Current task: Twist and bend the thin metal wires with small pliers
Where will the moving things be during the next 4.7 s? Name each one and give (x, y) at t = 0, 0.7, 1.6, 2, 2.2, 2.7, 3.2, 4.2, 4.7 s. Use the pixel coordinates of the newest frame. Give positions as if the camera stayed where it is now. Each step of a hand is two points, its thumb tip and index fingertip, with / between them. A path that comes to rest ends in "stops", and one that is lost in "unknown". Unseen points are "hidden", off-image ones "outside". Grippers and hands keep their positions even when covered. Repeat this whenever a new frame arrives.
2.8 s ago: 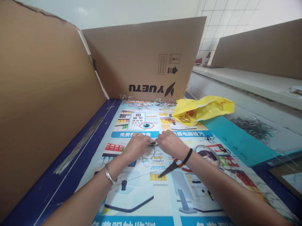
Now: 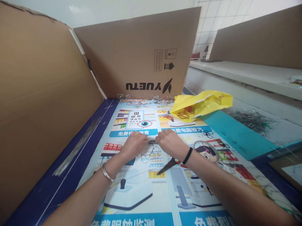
small dark pliers: (155, 141) (154, 141) (154, 141) (157, 137) (157, 132) (157, 137) (155, 138) stops
thin bent metal wire: (150, 149) (150, 149) (149, 150) (146, 144) (145, 144) (146, 145) stops
left hand: (147, 140)/(147, 143) (146, 141)/(147, 144) (146, 140)/(145, 143) (141, 137)/(142, 140) (141, 137)/(142, 139) (141, 136)/(144, 139) (144, 137)/(145, 140) stops
right hand: (161, 142)/(161, 143) (160, 142)/(160, 144) (159, 141)/(160, 143) (158, 140)/(158, 138) (156, 135)/(153, 134) (157, 141)/(161, 137) (155, 141)/(160, 136) (153, 142)/(158, 138) (153, 142)/(159, 139)

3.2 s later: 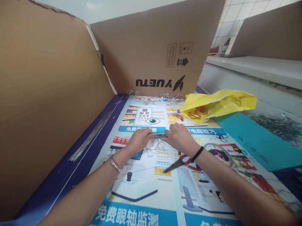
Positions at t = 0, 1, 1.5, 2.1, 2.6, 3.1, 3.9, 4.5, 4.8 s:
right hand: (163, 139)/(168, 135) (160, 140)/(166, 137) (160, 139)/(166, 137) (160, 140)/(166, 138) (166, 140)/(172, 137) (166, 140)/(172, 141) stops

